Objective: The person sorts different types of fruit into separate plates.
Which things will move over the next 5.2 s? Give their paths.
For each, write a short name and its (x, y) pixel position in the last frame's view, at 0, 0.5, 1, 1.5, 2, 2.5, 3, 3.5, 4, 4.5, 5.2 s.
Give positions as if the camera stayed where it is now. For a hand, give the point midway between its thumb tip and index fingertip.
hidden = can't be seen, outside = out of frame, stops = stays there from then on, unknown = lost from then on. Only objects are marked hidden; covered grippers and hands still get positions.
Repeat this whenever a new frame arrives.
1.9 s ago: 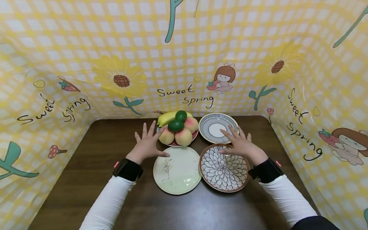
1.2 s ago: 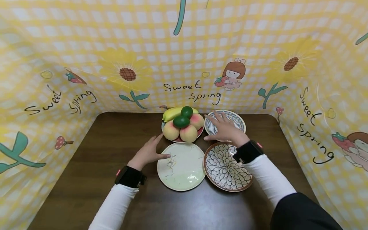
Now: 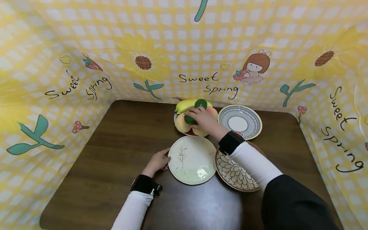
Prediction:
green lime: (191, 119) (196, 145) (196, 146) (199, 149) stops
green lime: (201, 104) (201, 104) (201, 104) (198, 105) (198, 106) (199, 106) (201, 132) (197, 164) (198, 166) (201, 165) (201, 165)
right hand: (182, 120) (188, 147) (186, 140) (190, 103) (190, 105) (191, 105) (191, 132) (188, 166) (190, 169) (187, 130) (187, 117)

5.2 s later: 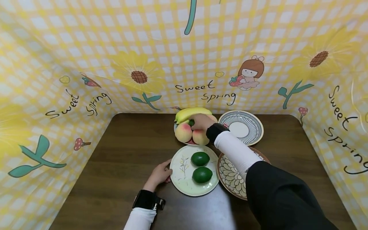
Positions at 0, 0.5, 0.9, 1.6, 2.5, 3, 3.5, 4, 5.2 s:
green lime: (192, 122) (192, 122) (193, 119) (195, 131) (180, 167) (181, 170) stops
left hand: (166, 164) (167, 164) (167, 164) (166, 164) (166, 162) (166, 162) (166, 162) (166, 162) (171, 128)
right hand: (186, 126) (185, 124) (186, 119) (187, 131) (174, 171) (196, 158) (268, 162) (262, 168) (262, 168)

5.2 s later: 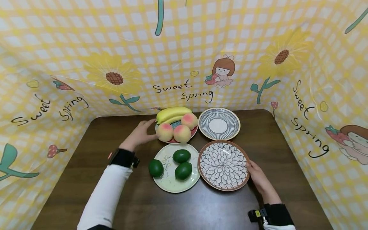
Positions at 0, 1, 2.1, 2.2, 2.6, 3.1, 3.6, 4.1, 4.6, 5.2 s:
pink-yellow peach: (165, 132) (169, 132) (188, 127) (194, 130) (221, 148) (232, 159) (232, 159) (233, 155) stops
left hand: (152, 128) (168, 131) (185, 126) (192, 129) (218, 146) (229, 157) (230, 159) (213, 134) (183, 128) (184, 132)

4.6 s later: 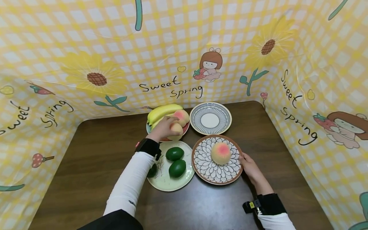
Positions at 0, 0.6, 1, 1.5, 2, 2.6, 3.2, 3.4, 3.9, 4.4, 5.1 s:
pink-yellow peach: (175, 131) (177, 131) (177, 130) (180, 128) (207, 151) (222, 169) (227, 168) (227, 169) (222, 169) stops
left hand: (174, 125) (176, 130) (176, 129) (179, 126) (205, 151) (220, 168) (223, 167) (224, 168) (197, 114) (179, 109) (181, 118)

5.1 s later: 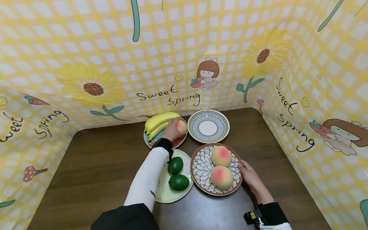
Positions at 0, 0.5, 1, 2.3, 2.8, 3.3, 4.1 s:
pink-yellow peach: (181, 127) (180, 125) (191, 122) (208, 163) (206, 164) stops
left hand: (179, 125) (177, 123) (190, 120) (205, 161) unknown
right hand: (231, 161) (231, 161) (232, 160) (231, 160) (231, 160) (237, 109) (219, 131)

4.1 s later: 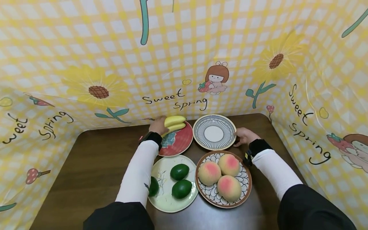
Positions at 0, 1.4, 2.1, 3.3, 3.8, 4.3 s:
yellow banana: (171, 121) (216, 119) (224, 129) stops
yellow banana: (173, 128) (173, 128) (173, 128) (169, 129) (175, 130) (192, 121)
left hand: (163, 123) (208, 122) (218, 132) (161, 125) (166, 134) (185, 124)

